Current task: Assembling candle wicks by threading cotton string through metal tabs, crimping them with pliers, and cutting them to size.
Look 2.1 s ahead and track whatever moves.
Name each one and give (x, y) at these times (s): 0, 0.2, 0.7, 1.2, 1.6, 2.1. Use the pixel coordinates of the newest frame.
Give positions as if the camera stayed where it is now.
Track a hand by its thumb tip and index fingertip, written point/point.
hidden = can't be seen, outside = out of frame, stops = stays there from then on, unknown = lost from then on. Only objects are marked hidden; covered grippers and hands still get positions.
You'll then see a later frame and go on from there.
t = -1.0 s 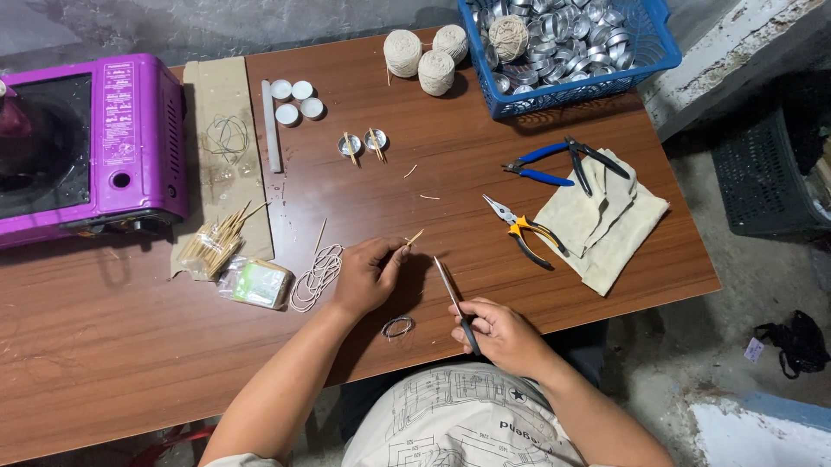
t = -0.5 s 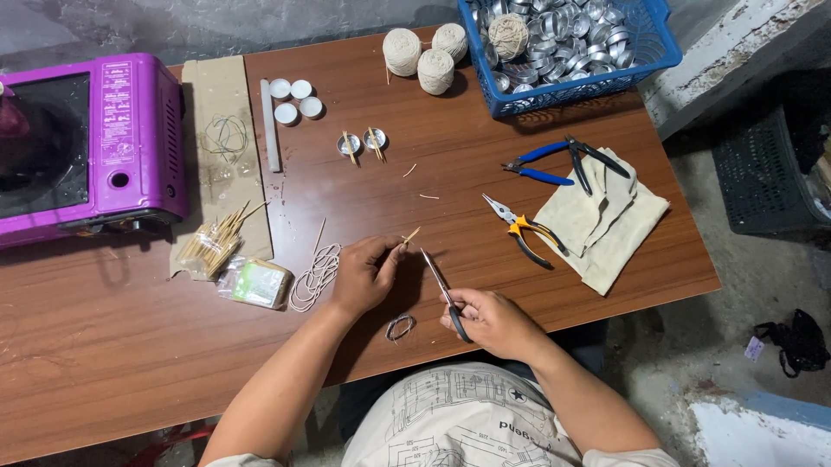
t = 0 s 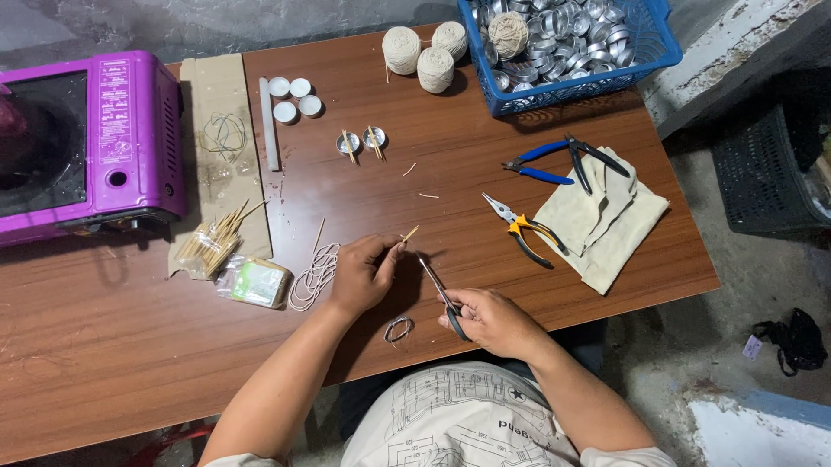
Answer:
black-handled scissors: (444, 296) (443, 296) (444, 295) (476, 258) (483, 237) (475, 226)
right hand: (445, 323)/(439, 307) (444, 322)/(440, 308) (444, 320)/(439, 303) (472, 291)/(477, 254) (494, 265)/(488, 248) (455, 258)/(455, 257)

